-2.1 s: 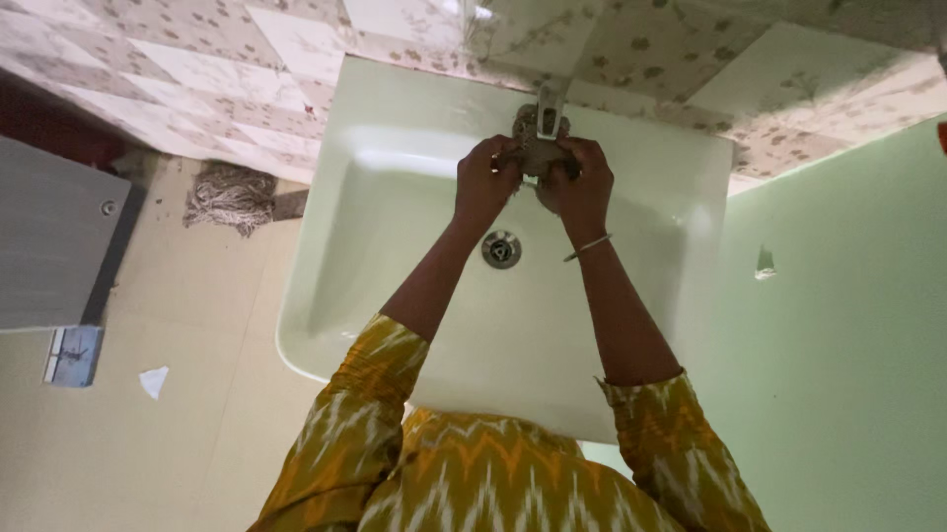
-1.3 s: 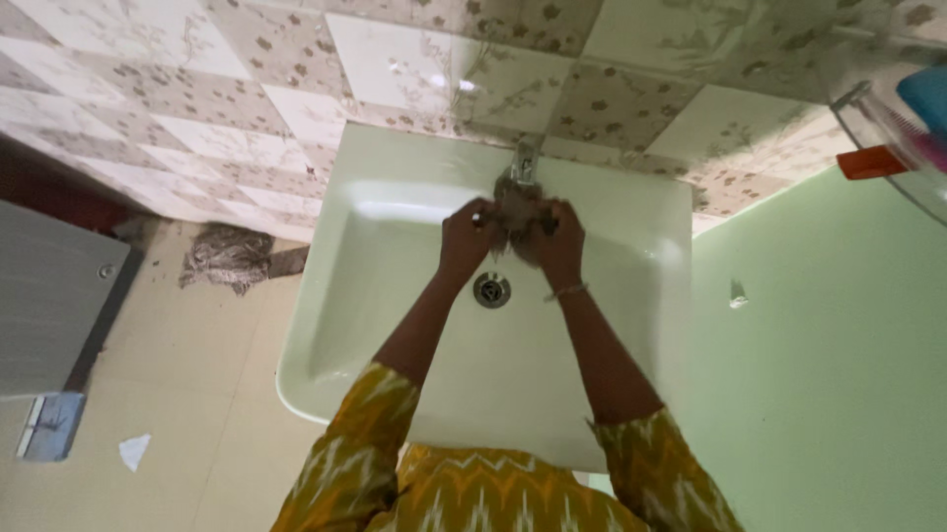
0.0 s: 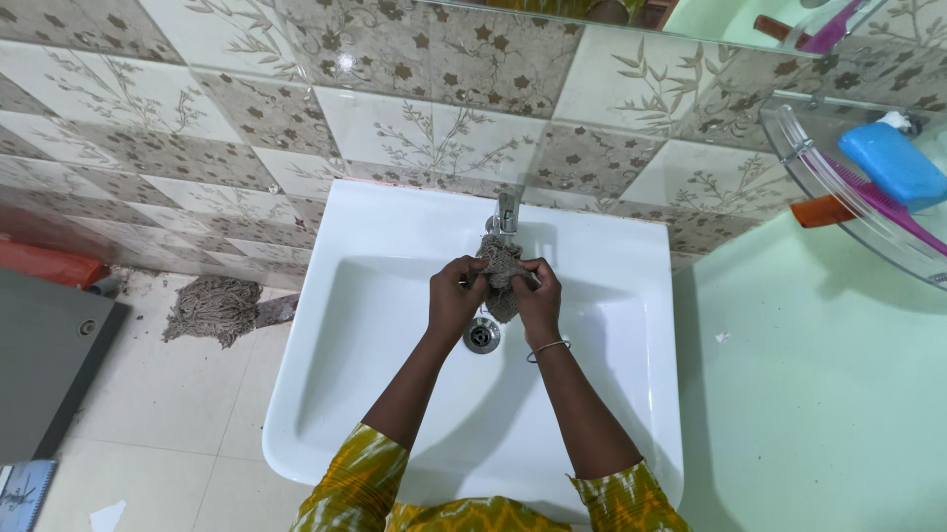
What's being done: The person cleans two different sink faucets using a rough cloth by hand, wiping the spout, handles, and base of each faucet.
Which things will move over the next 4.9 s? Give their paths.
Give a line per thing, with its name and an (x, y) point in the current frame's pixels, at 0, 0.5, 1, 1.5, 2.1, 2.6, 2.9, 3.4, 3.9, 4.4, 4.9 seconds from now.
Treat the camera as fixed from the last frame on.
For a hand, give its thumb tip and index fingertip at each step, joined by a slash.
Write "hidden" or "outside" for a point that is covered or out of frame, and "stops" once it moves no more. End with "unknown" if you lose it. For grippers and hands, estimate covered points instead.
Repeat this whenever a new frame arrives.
rough grey-brown cloth: (502, 270) (507, 244) (499, 292) (501, 196) (506, 192) (516, 213) (516, 220) (513, 235) (518, 176) (504, 263) (498, 235)
left hand: (483, 276)/(486, 264) (494, 236)/(496, 223) (479, 287)/(486, 272) (491, 208)/(488, 191) (494, 177)/(488, 193) (504, 190)/(493, 182) (504, 182)/(492, 191) (491, 202)/(484, 207) (488, 179)/(491, 169) (488, 270)/(482, 258) (497, 230)/(476, 215)
right hand: (515, 278)/(519, 270) (523, 235)/(520, 227) (517, 291)/(515, 282) (510, 213)/(511, 193) (510, 175)/(518, 180) (525, 190)/(523, 186) (521, 196)/(514, 204) (523, 219)/(522, 212) (542, 182)/(544, 169) (520, 268)/(524, 255) (515, 238)/(521, 225)

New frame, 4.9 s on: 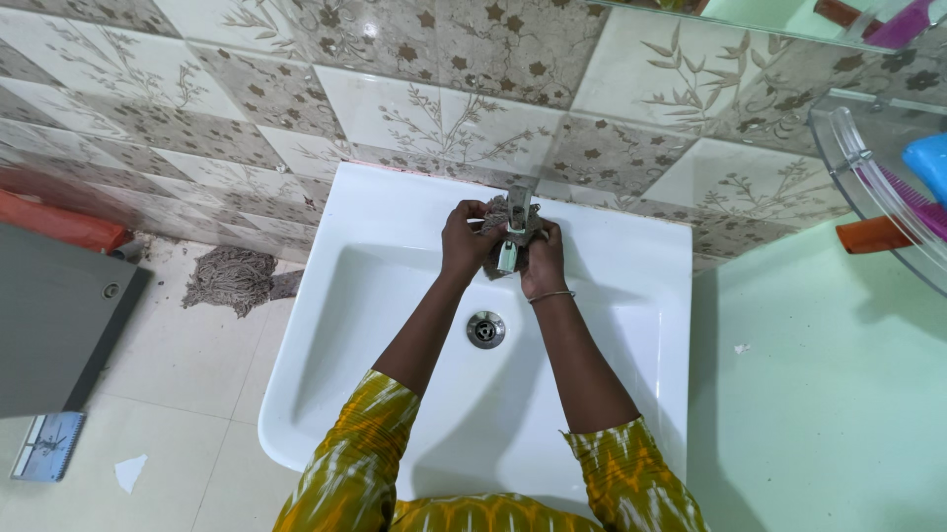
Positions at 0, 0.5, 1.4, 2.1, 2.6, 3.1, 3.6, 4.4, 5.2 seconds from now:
rough grey-brown cloth: (507, 232) (500, 240) (503, 245) (499, 255) (502, 228) (500, 287) (431, 390) (236, 390) (242, 382)
left hand: (505, 228)/(485, 211) (489, 250)/(490, 257) (485, 257)/(482, 269) (481, 268)/(478, 281) (512, 229)/(494, 216) (497, 290)/(487, 281) (414, 380)/(423, 363) (210, 381)/(238, 366) (217, 367)/(245, 355)
right hand: (525, 235)/(533, 221) (516, 236)/(529, 224) (516, 250)/(532, 243) (518, 265)/(527, 251) (529, 234)/(535, 225) (510, 296)/(523, 294) (439, 404)/(441, 377) outside outside

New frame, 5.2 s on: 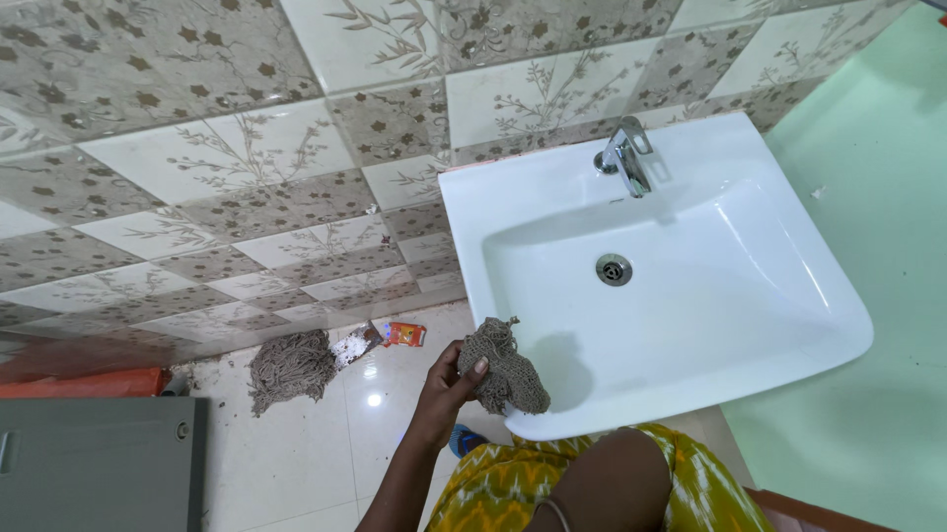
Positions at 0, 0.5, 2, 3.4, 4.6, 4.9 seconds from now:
rough grey-brown cloth: (503, 368) (540, 328) (636, 189) (625, 170) (637, 128) (607, 136)
left hand: (482, 362)/(486, 350) (518, 332)/(517, 317) (634, 190)/(620, 200) (625, 168)/(610, 183) (628, 135)/(615, 130) (595, 126)/(586, 140)
right hand: (457, 515)/(429, 451) (537, 351)/(543, 290) (643, 190)/(646, 182) (634, 167)/(643, 163) (647, 123)/(646, 99) (610, 117)/(608, 117)

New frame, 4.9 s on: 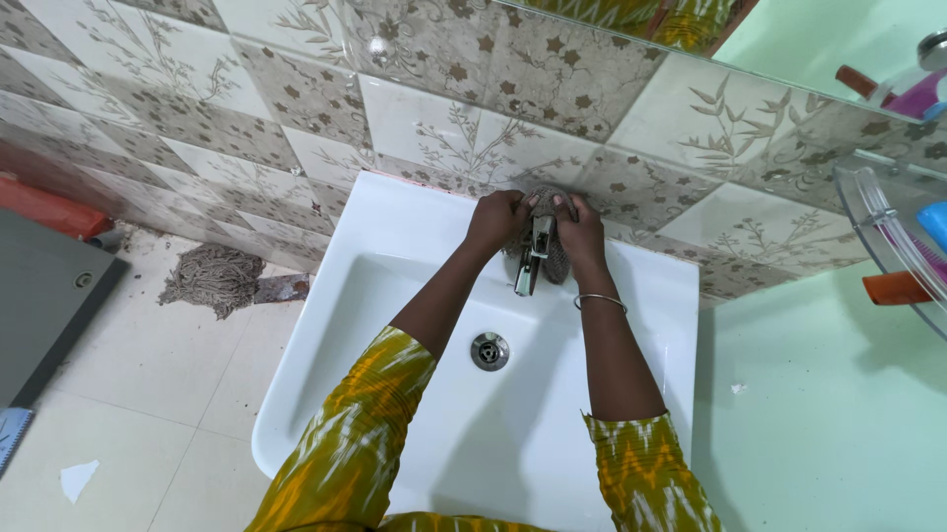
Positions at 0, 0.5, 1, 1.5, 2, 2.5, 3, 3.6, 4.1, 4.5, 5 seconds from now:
rough grey-brown cloth: (545, 219) (545, 237) (529, 276) (524, 287) (533, 258) (524, 284) (556, 231) (544, 254) (554, 214) (526, 281) (531, 260)
left hand: (532, 202)/(522, 212) (531, 206)/(522, 216) (516, 285)/(502, 271) (511, 283)/(503, 275) (519, 239)/(510, 231) (513, 277)/(505, 277) (538, 258)/(544, 225) (529, 211)/(524, 218) (534, 197)/(531, 198) (503, 286)/(503, 290) (526, 257)/(520, 232)
right hand: (556, 202)/(560, 201) (556, 214)/(555, 207) (537, 290)/(545, 274) (532, 287)/(544, 281) (545, 249)/(552, 244) (536, 282)/(543, 281) (560, 259)/(581, 234) (556, 225)/(554, 213) (562, 206)/(564, 194) (533, 301)/(538, 275) (546, 268)/(542, 250)

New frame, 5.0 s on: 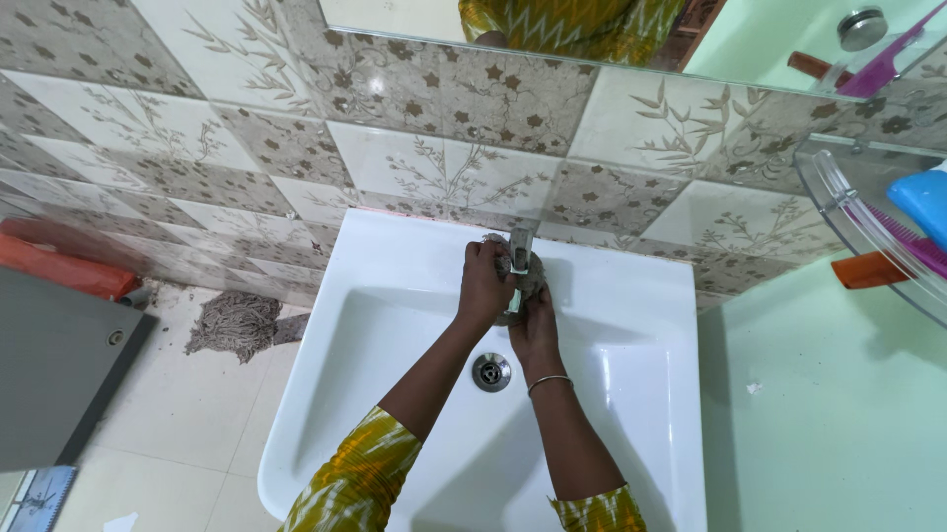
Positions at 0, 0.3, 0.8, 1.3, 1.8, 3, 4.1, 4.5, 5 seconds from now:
rough grey-brown cloth: (518, 279) (517, 281) (512, 328) (507, 299) (516, 269) (517, 226) (506, 305) (517, 277) (518, 287)
left hand: (511, 277)/(501, 253) (519, 284)/(507, 256) (508, 323)/(487, 313) (498, 315)/(491, 295) (507, 265)/(494, 261) (508, 223)/(501, 222) (501, 315)/(484, 300) (507, 271)/(493, 260) (507, 285)/(492, 277)
right hand: (535, 285)/(530, 268) (522, 297)/(515, 278) (532, 338)/(534, 313) (523, 316)/(516, 292) (536, 269)/(538, 259) (532, 219)/(526, 206) (515, 313)/(515, 299) (530, 275)/(536, 264) (527, 280)/(531, 272)

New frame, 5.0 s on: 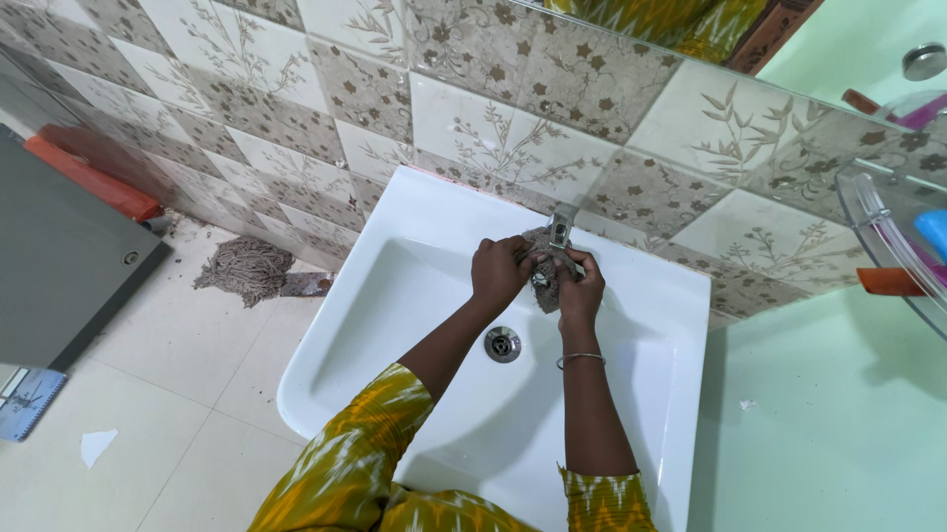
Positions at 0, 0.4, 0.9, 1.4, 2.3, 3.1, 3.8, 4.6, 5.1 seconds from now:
rough grey-brown cloth: (549, 263) (539, 277) (546, 254) (544, 254) (551, 260) (536, 289) (558, 216) (569, 227) (549, 259)
left hand: (540, 258)/(527, 250) (533, 275)/(520, 269) (541, 242)/(531, 237) (543, 245)/(528, 238) (549, 253)/(540, 236) (534, 288)/(521, 273) (548, 216)/(545, 200) (552, 189)/(545, 197) (527, 259)/(525, 255)
right hand: (557, 259)/(563, 252) (548, 279)/(556, 271) (562, 253)/(567, 244) (556, 252)/(563, 247) (560, 268)/(564, 250) (554, 292)/(556, 281) (567, 215)/(571, 199) (583, 203)/(577, 200) (548, 270)/(554, 256)

